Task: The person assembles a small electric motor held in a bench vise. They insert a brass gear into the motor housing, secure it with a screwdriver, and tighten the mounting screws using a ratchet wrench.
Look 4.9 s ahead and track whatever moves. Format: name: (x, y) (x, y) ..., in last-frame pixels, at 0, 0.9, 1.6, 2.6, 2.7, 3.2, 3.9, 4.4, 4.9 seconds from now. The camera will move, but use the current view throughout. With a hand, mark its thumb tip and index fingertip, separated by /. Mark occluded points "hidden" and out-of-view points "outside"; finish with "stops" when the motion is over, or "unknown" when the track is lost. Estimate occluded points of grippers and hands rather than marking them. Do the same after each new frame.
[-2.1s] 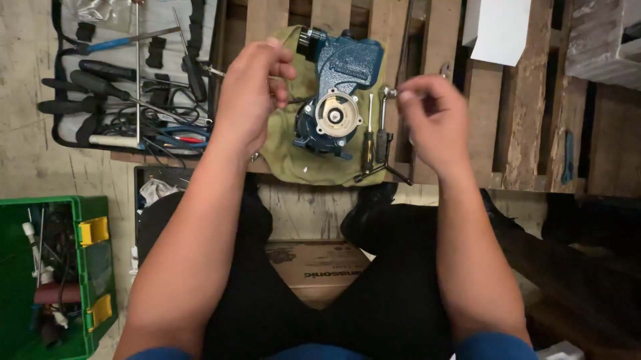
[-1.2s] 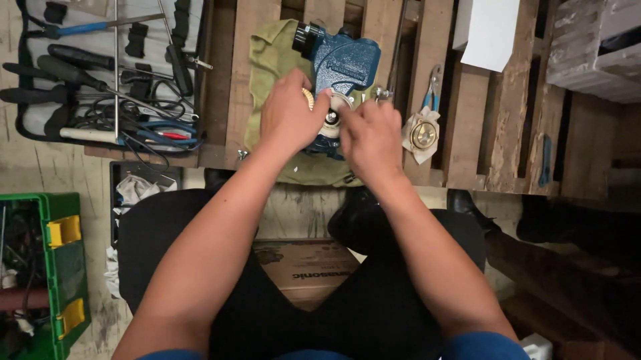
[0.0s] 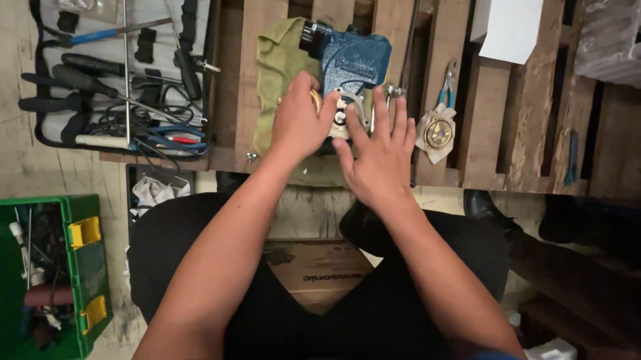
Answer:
brass gear: (316, 100) (313, 97) (308, 97) (311, 98) (312, 96) (309, 102) (317, 112) (323, 120) (324, 120)
left hand: (339, 97)/(317, 90) (338, 96)/(318, 104) (334, 95)/(319, 102) (338, 94)/(320, 104) (339, 95)/(320, 101) (333, 97)/(317, 108) (335, 111)/(323, 97) (343, 119)/(323, 109) (342, 118)/(323, 110)
right hand: (335, 140)/(349, 109) (350, 123)/(351, 113) (338, 119)/(339, 110) (377, 104)/(376, 116) (391, 103)/(405, 126) (375, 133)/(378, 115) (372, 120)/(377, 113) (356, 127)/(353, 119) (356, 129)/(358, 117)

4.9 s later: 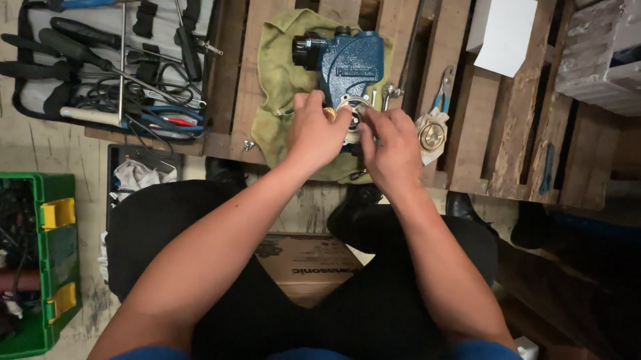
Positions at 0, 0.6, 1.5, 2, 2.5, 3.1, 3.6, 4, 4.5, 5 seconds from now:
small piece of sandpaper: hidden hidden (370, 114) hidden hidden hidden (380, 119) (367, 116) (372, 121) (377, 127)
right hand: (361, 124)/(364, 112) (360, 151)/(360, 121) (372, 127)/(374, 116) (359, 135)/(357, 120) (362, 137)/(358, 121) (365, 136)/(360, 127) (384, 130)/(385, 119) (364, 139)/(364, 122) (358, 137)/(362, 126) (380, 135)/(382, 131)

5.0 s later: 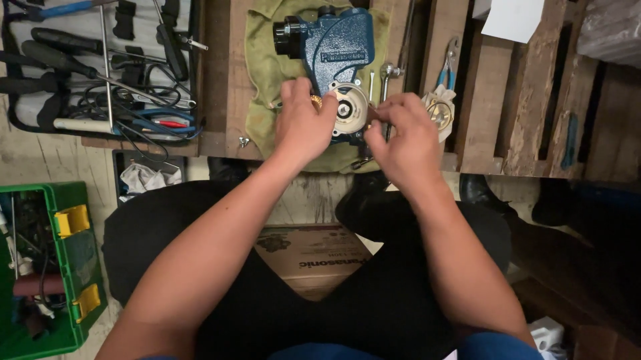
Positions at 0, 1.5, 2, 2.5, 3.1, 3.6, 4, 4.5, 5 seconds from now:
blue Panasonic pump motor: (338, 72) (337, 73) (337, 72) (339, 72) (338, 73) (337, 73) (337, 73) (324, 81) (313, 84)
brass gear: (317, 100) (315, 99) (314, 99) (317, 100) (317, 100) (312, 94) (309, 89) (294, 102) (292, 109)
small piece of sandpaper: (372, 113) hidden hidden (367, 106) (366, 116) (365, 124) (363, 109) (354, 109) (352, 109)
left hand: (334, 97)/(317, 95) (335, 96)/(315, 97) (334, 94)/(315, 97) (336, 95)/(316, 98) (332, 91)/(315, 100) (335, 88)/(313, 95) (336, 76)/(312, 94) (317, 87)/(305, 109) (313, 92)/(303, 117)
right hand: (375, 122)/(377, 118) (329, 138)/(354, 105) (336, 142)/(353, 111) (382, 105)/(379, 87) (362, 116)/(374, 106) (344, 144)/(364, 109) (364, 123)/(368, 106) (358, 112)/(359, 111) (347, 123)/(352, 110)

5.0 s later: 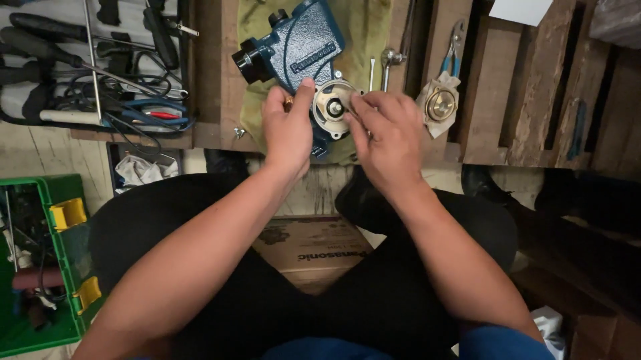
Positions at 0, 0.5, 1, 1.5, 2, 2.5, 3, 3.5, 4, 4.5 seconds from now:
blue Panasonic pump motor: (311, 73) (309, 75) (310, 75) (312, 73) (311, 74) (311, 71) (313, 73) (313, 71) (319, 59) (318, 58)
brass gear: (288, 100) (286, 100) (288, 100) (289, 98) (289, 98) (288, 98) (290, 98) (289, 95) (286, 71) (282, 71)
small piece of sandpaper: (352, 100) (346, 103) (351, 102) (356, 101) (361, 100) (365, 98) (368, 96) (372, 93) (388, 93) (388, 71)
left hand: (310, 82)/(300, 108) (308, 79)/(301, 105) (309, 82)/(299, 107) (310, 81)/(299, 107) (310, 80)/(302, 101) (310, 80)/(303, 102) (311, 80)/(302, 105) (313, 79)/(302, 101) (312, 61)/(294, 84) (308, 60)/(293, 83)
right hand: (346, 114)/(351, 100) (338, 125)/(344, 106) (329, 140)/(346, 104) (339, 141)/(346, 111) (364, 109)/(365, 99) (343, 118)/(343, 104) (342, 121)/(342, 110) (385, 89)/(382, 113) (402, 74)/(385, 99) (403, 88)/(395, 75)

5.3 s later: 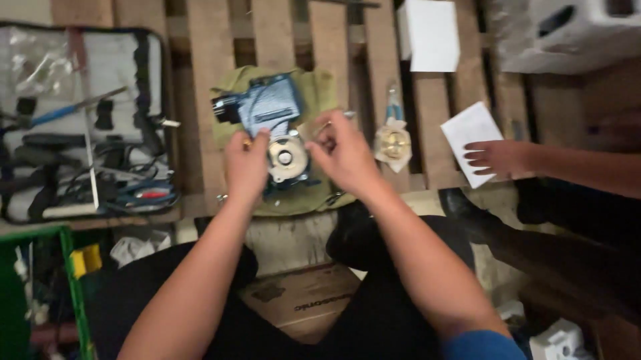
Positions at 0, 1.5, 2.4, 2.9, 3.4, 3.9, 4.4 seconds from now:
small piece of sandpaper: (307, 132) hidden (294, 146) (291, 149) (294, 146) hidden hidden
right hand: (310, 147)/(317, 126) (289, 144)/(295, 138) (298, 154)/(293, 149) (293, 167)/(287, 138) (300, 154)/(297, 148) (291, 168)/(291, 157) (281, 174)/(286, 151)

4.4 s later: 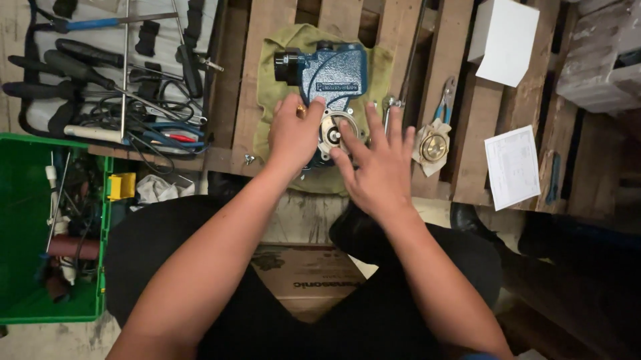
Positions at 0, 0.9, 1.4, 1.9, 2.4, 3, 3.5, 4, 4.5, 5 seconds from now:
small piece of sandpaper: hidden hidden hidden hidden hidden hidden (346, 149) (378, 128) (340, 138) (337, 136)
right hand: (330, 152)/(339, 128) (329, 158)/(340, 129) (328, 166)/(343, 136) (325, 161)/(341, 129) (328, 166)/(345, 135) (330, 168)/(347, 137) (348, 157)/(344, 148) (384, 137)/(386, 121) (342, 140)/(348, 136) (333, 141)/(346, 143)

